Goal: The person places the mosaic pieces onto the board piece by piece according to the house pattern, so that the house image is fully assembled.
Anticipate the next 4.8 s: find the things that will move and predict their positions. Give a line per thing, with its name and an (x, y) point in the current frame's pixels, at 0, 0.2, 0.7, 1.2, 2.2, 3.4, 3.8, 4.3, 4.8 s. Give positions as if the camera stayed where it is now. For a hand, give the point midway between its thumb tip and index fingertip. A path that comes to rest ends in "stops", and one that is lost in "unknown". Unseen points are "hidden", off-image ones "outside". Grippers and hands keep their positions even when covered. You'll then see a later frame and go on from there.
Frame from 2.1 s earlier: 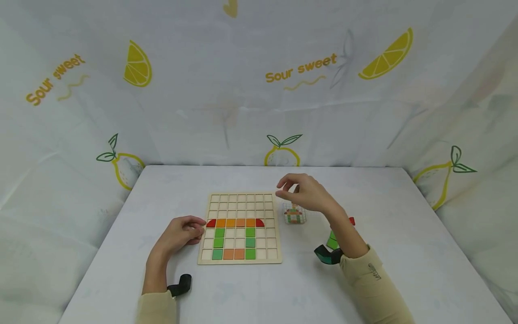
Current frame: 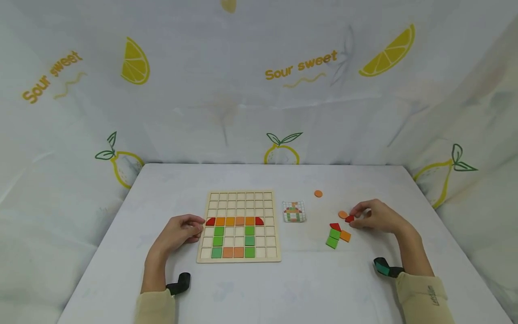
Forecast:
red quarter-circle tile: (350, 219) (350, 218) (345, 209) (324, 206) (232, 207) (222, 213) stops
right hand: (357, 221) (357, 221) (353, 214) (332, 211) (239, 210) (229, 213) (241, 196) (268, 189) (305, 190)

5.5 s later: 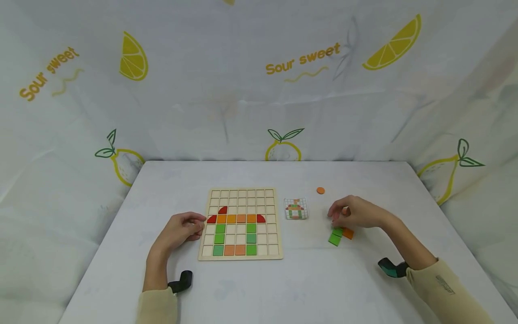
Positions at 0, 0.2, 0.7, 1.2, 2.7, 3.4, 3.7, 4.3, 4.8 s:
green square tile: (338, 231) (338, 231) (337, 231) (336, 229) (260, 206) (235, 207) stops
right hand: (338, 222) (343, 231) (345, 234) (343, 232) (265, 209) (240, 209) (237, 210) (244, 204) (267, 190)

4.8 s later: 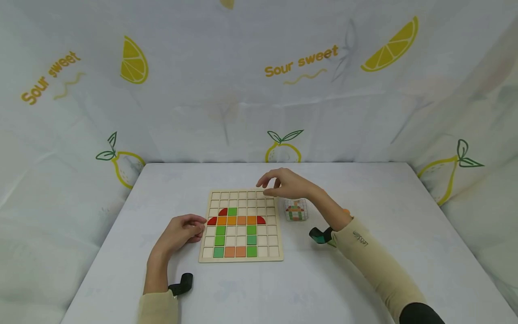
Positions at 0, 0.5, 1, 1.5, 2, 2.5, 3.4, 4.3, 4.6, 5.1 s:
green square tile: (333, 243) (333, 243) (333, 243) (333, 239) (333, 239) (326, 230) (270, 208) (242, 210) stops
right hand: (267, 192) (310, 197) (333, 224) (339, 243) (340, 244) (332, 233) (275, 211) (247, 214) (246, 213) (249, 210)

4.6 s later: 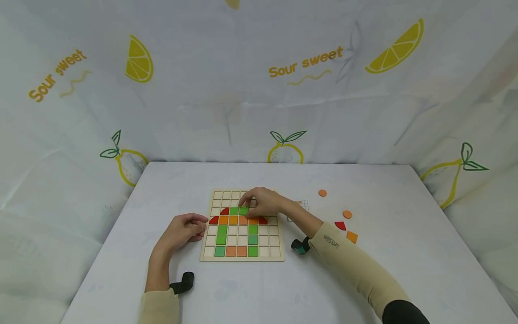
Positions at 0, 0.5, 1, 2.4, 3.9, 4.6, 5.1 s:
red quarter-circle tile: hidden hidden hidden (340, 224) (333, 217) (288, 204) (261, 204)
right hand: (248, 213) (251, 210) (272, 196) (344, 224) (338, 220) (293, 207) (265, 208)

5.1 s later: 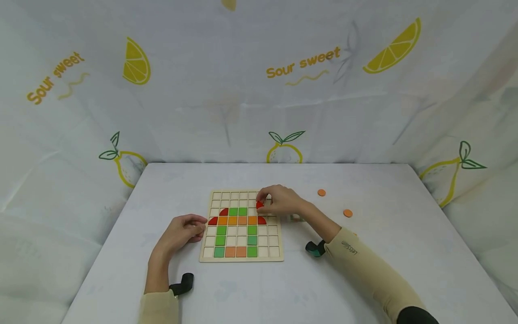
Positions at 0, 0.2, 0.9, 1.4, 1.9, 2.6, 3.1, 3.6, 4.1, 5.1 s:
red quarter-circle tile: (260, 204) (254, 206) (253, 210) stops
right hand: (264, 208) (259, 209) (262, 212) (260, 215) (269, 206) (300, 192) (329, 194) (349, 213) (357, 238) (353, 239)

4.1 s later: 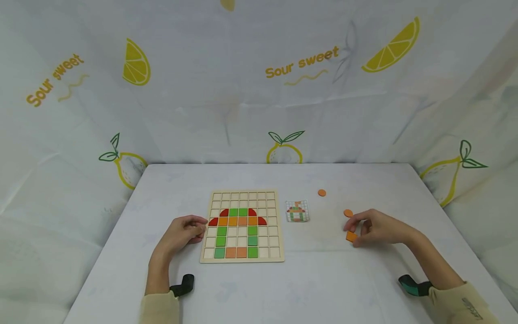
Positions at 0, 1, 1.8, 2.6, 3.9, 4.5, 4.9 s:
orange square tile: (351, 237) (347, 235) (305, 213) (256, 200) (244, 203) stops
right hand: (358, 238) (354, 239) (311, 217) (260, 203) (250, 201) (284, 187) (312, 189)

